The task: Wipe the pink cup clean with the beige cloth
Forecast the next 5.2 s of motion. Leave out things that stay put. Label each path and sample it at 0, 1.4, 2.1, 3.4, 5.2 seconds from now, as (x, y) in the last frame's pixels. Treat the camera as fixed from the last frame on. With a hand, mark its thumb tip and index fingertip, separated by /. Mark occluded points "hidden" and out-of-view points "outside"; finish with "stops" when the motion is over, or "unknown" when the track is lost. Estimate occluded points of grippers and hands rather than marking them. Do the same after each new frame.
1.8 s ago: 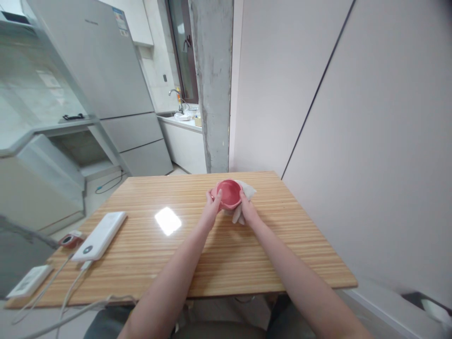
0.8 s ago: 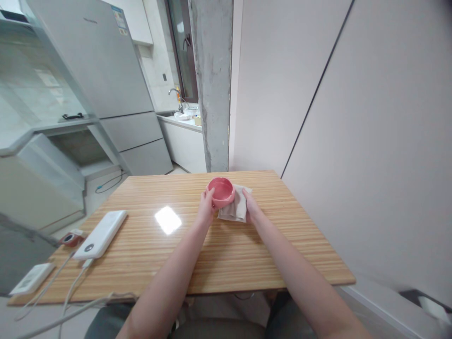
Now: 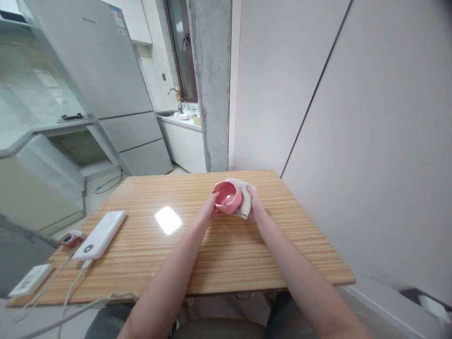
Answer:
pink cup: (227, 198) (215, 190) (223, 194) (275, 185) (276, 188)
beige cloth: (243, 199) hidden (230, 220) (234, 212) (223, 202)
left hand: (219, 191)/(222, 190) (209, 185)/(210, 184) (218, 189)/(219, 188) (238, 223)/(238, 214) unknown

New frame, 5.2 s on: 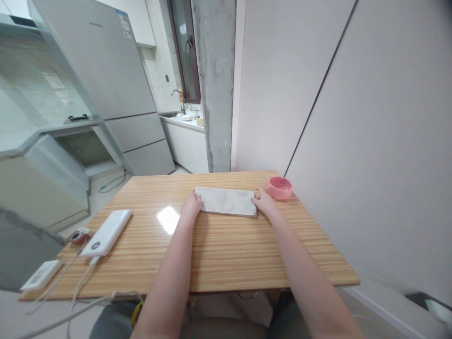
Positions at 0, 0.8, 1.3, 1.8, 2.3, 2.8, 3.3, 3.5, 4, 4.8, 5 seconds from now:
pink cup: (280, 188) (280, 188) (280, 188) (280, 188) (280, 188) (280, 188) (280, 188) (280, 188) (269, 183) (172, 183) (157, 192)
beige cloth: (226, 202) (223, 203) (224, 203) (284, 220) (293, 219) stops
right hand: (252, 199)/(251, 189) (238, 207)/(235, 203) (238, 200)/(237, 203) (299, 215)/(297, 212) (247, 200)/(242, 194) (226, 208)/(218, 202) (230, 205)/(221, 199) (260, 187)/(260, 178) (263, 191)/(265, 187) (238, 197)/(237, 193) (257, 201)/(259, 196)

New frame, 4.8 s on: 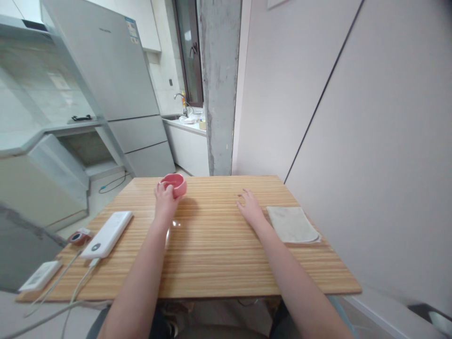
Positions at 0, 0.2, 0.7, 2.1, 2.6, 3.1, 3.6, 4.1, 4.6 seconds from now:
pink cup: (174, 186) (159, 194) (161, 195) (160, 195) (160, 195) (160, 195) (160, 195) (160, 193) (222, 195)
beige cloth: (293, 225) (293, 225) hidden (144, 229) stops
left hand: (181, 195)/(177, 191) (166, 200)/(162, 197) (167, 201)/(162, 198) (172, 221)/(164, 215) (228, 204)/(233, 206) (230, 206)/(236, 206) (223, 205)/(230, 202) (173, 195)/(166, 194) (222, 202)/(219, 203)
right hand: (239, 201)/(238, 196) (258, 205)/(260, 200) unknown

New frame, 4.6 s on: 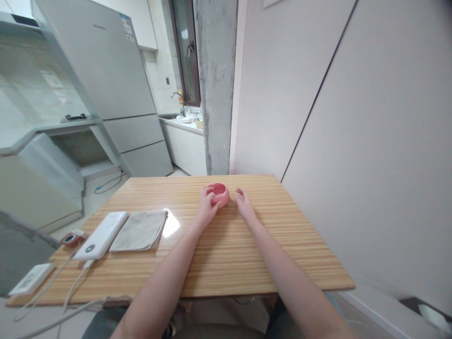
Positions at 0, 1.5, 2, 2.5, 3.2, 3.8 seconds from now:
beige cloth: (140, 231) (182, 236) (225, 207) (226, 199) (229, 199) (231, 200)
left hand: (219, 201)/(216, 202) (181, 225)/(179, 219) (220, 194)/(218, 187) unknown
right hand: (234, 194)/(235, 189) (233, 195)/(233, 187) (225, 202)/(223, 200) (226, 210)/(222, 200) (223, 208)/(217, 195) (223, 207)/(218, 197)

